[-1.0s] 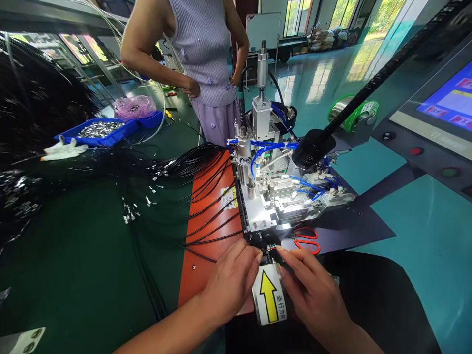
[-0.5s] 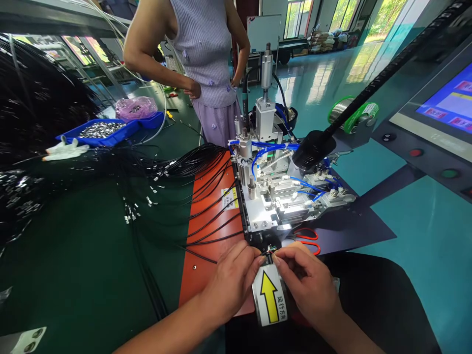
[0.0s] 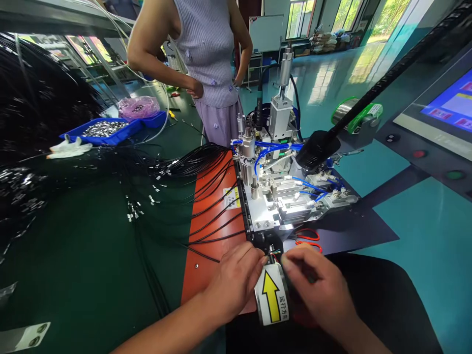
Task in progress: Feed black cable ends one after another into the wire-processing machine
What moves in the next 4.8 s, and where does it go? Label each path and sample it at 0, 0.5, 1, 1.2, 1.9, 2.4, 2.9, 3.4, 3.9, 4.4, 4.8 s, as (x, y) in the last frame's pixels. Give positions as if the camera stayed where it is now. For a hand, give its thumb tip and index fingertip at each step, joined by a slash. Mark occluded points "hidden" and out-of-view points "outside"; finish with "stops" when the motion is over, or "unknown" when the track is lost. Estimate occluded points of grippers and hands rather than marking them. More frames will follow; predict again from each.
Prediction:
left hand: (263, 260)/(264, 265) (263, 260)/(263, 267) (258, 255)/(265, 255) (258, 253)/(264, 254) (257, 254)/(264, 252) (257, 253)/(263, 253) (256, 254)/(263, 253) (258, 258)/(262, 259) (258, 259)/(263, 259) (257, 258)/(264, 258) (257, 257)/(265, 256)
right hand: (283, 258)/(281, 263) (277, 247)/(279, 259) (276, 242)/(278, 255) (275, 241)/(277, 254) (275, 241)/(276, 253) (275, 241)/(276, 252) (275, 241)/(276, 253) (276, 242)/(276, 254) (278, 248)/(279, 258) (275, 247)/(278, 259) (280, 244)/(279, 250)

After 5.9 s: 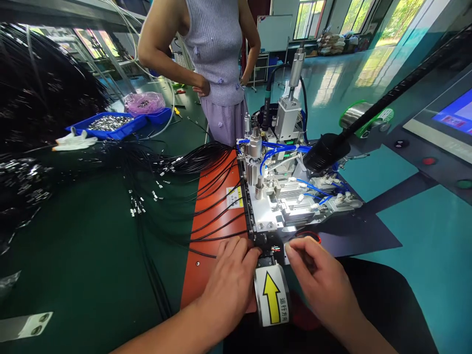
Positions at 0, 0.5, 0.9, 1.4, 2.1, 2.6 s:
black cable with stripped end: (209, 256) (215, 244) stops
black cable with stripped end: hidden hidden hidden (224, 264) (216, 257) (216, 259)
bunch of black cables: (159, 287) (172, 335) (192, 307) (212, 281) (201, 266) (201, 266)
left hand: (250, 267)/(261, 255) (194, 224)/(204, 219) (164, 235)/(182, 226) (194, 257)/(202, 265) (271, 259)/(277, 256) (267, 259)/(269, 264)
right hand: (284, 255)/(282, 263) (205, 350)/outside (203, 348)/outside (255, 303)/(252, 282) (298, 271)/(294, 250) (290, 269)/(284, 248)

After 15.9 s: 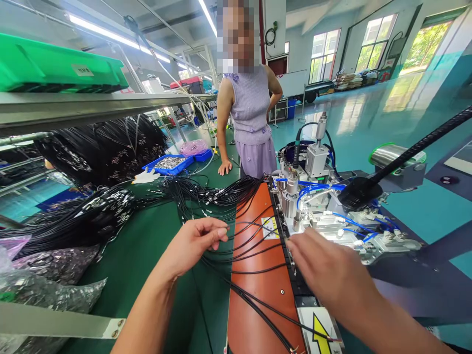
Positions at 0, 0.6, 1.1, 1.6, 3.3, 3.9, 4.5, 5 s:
short black cable piece: (230, 235) (224, 221) (225, 220) (220, 223) hidden hidden hidden hidden
black cable with stripped end: (273, 309) (273, 309) hidden hidden (294, 318) (279, 285) (255, 289) (255, 288)
right hand: (287, 247)/(285, 257) (223, 212)/(224, 220) (229, 220)/(222, 224) (221, 232)/(223, 231) outside (357, 312)/(344, 291) (339, 315)/(328, 289) (341, 315)/(328, 296)

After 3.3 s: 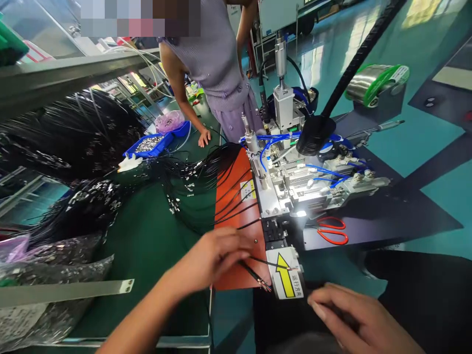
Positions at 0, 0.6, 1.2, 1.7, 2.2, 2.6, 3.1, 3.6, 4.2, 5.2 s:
black cable with stripped end: (260, 261) (252, 238) (232, 244) (232, 243) (231, 243) (231, 242) stops
left hand: (246, 252)/(258, 251) (279, 237)/(280, 243) (277, 243)/(277, 248) (276, 242)/(277, 248) (277, 243)/(278, 245) (277, 245)/(281, 247) (277, 243)/(281, 244) (264, 235)/(279, 236) stops
right hand: (318, 308)/(317, 323) (313, 249)/(306, 234) (298, 253)/(291, 235) (299, 253)/(290, 241) (289, 241)/(288, 247) (299, 232)/(299, 239) (289, 231)/(293, 243) (289, 225)/(290, 238) (289, 225)/(292, 239) (291, 234)/(291, 242)

